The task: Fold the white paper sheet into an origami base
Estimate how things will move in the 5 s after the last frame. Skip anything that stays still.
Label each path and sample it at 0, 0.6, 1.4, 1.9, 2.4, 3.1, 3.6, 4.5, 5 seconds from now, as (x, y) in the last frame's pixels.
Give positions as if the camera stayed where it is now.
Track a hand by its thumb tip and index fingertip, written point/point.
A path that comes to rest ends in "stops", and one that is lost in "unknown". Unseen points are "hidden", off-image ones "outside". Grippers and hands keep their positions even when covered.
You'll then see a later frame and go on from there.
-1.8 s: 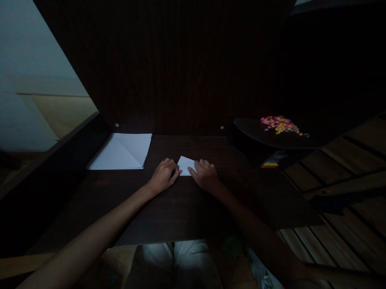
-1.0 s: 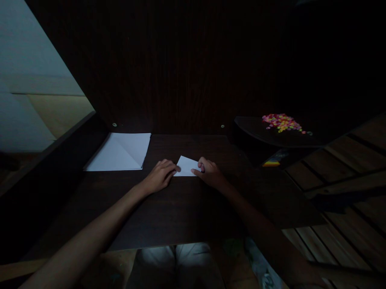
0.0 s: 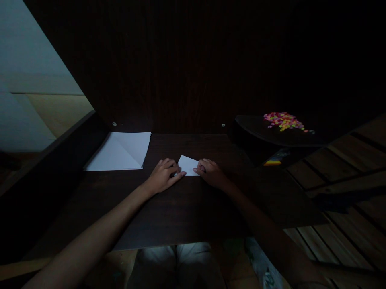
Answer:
folded white origami paper: (188, 167) (189, 166) (189, 167) (189, 166) (188, 166) (187, 166) (186, 173) stops
left hand: (183, 175)/(180, 175) (188, 174)/(182, 175) (189, 174)/(182, 175) (188, 173)/(181, 174) (188, 173)/(187, 170) (188, 175)/(189, 176) (189, 179)/(189, 182) (189, 187)/(197, 176) (188, 187)/(195, 180)

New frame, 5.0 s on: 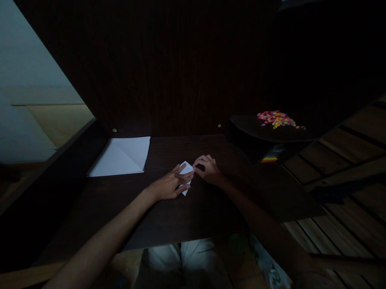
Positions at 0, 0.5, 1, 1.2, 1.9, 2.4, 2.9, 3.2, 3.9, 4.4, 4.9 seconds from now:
left hand: (188, 187)/(195, 181) (188, 184)/(188, 168) (184, 175)/(183, 163) (185, 173)/(183, 162) (185, 176)/(188, 169) (187, 176)/(188, 169) (189, 177)/(187, 168) (184, 178)/(186, 167) (186, 174)/(186, 168) (182, 177)/(186, 168) (185, 174)/(187, 169)
right hand: (194, 169)/(193, 169) (191, 174)/(189, 174) (190, 175)/(186, 171) (190, 176)/(186, 170) (189, 180)/(186, 174) (190, 173)/(185, 167) (190, 174)/(185, 167) (189, 180)/(186, 166) (187, 172)/(186, 166) (186, 181)/(186, 166) (186, 177)/(185, 167)

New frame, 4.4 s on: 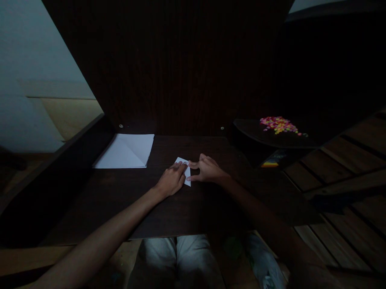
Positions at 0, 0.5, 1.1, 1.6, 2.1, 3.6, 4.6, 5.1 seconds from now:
left hand: (183, 175)/(187, 167) (186, 172)/(188, 168) (188, 179)/(187, 165) (184, 173)/(188, 167) (183, 176)/(189, 161) (188, 191)/(192, 166) (189, 183)/(193, 175) (184, 177)/(188, 173)
right hand: (186, 179)/(187, 165) (187, 175)/(186, 165) (187, 178)/(188, 165) (186, 188)/(186, 165) (192, 175)/(188, 161) (190, 180)/(186, 172) (196, 173)/(188, 166) (195, 171)/(191, 165)

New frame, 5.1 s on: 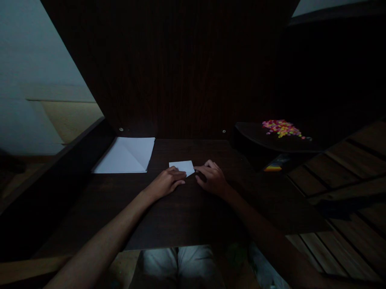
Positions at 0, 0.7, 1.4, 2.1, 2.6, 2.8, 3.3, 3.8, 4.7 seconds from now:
folded white origami paper: (182, 169) (187, 169) (188, 173) (194, 173) (195, 179) (195, 181) stops
left hand: (185, 182)/(190, 178) (182, 177)/(188, 169) (185, 170)/(181, 167) (181, 166)/(181, 171) (184, 178)/(188, 170) (185, 179)/(190, 174) (185, 184)/(193, 176) (186, 185)/(192, 179) (182, 188)/(189, 178)
right hand: (197, 176)/(193, 169) (194, 171)/(191, 171) (200, 181)/(195, 159) (197, 174)/(197, 166) (200, 174)/(193, 170) (201, 177)/(188, 175) (189, 191)/(188, 173) stops

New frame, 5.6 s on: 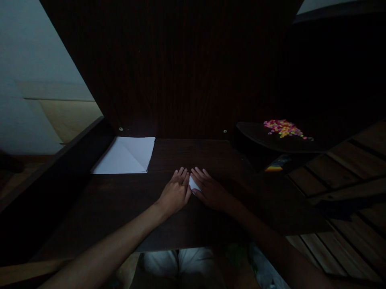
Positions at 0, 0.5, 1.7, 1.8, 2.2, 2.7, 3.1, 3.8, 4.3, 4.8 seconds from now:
folded white origami paper: (193, 183) (192, 184) (192, 184) (192, 184) (193, 185) (194, 184) (195, 185) (196, 188) (196, 189) (189, 172)
left hand: (189, 187)/(190, 174) (188, 184)/(191, 175) (169, 169)/(178, 163) (173, 176)/(183, 168) (191, 193)/(193, 177) (196, 198)/(196, 181) (198, 197)/(196, 181) (190, 184)/(192, 175) (189, 184)/(190, 183) (186, 174)/(187, 171)
right hand: (193, 191)/(188, 176) (193, 190)/(188, 177) (193, 190)/(188, 177) (193, 190)/(188, 177) (193, 191)/(189, 177) (201, 186)/(196, 175) (199, 182)/(195, 175) (196, 180)/(197, 179) (194, 180)/(195, 180) (193, 167)/(193, 168)

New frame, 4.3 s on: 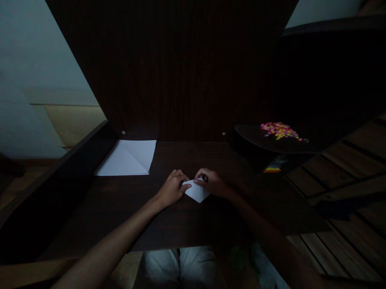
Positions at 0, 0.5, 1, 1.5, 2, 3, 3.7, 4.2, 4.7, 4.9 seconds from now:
folded white origami paper: (197, 189) (190, 173) (191, 171) (187, 166) (190, 174) (189, 184) stops
left hand: (190, 185)/(191, 184) (187, 175)/(188, 172) (185, 170)/(185, 170) (185, 170)/(182, 170) (187, 173)/(186, 174) (186, 182)/(184, 182) stops
right hand: (195, 181)/(196, 181) (194, 168)/(194, 169) (195, 171)/(193, 162) (195, 169)/(195, 165) (192, 171)/(192, 170) (195, 180)/(189, 181) (195, 198)/(194, 193) (190, 200)/(194, 193) (190, 200)/(194, 196) (190, 200)/(188, 195)

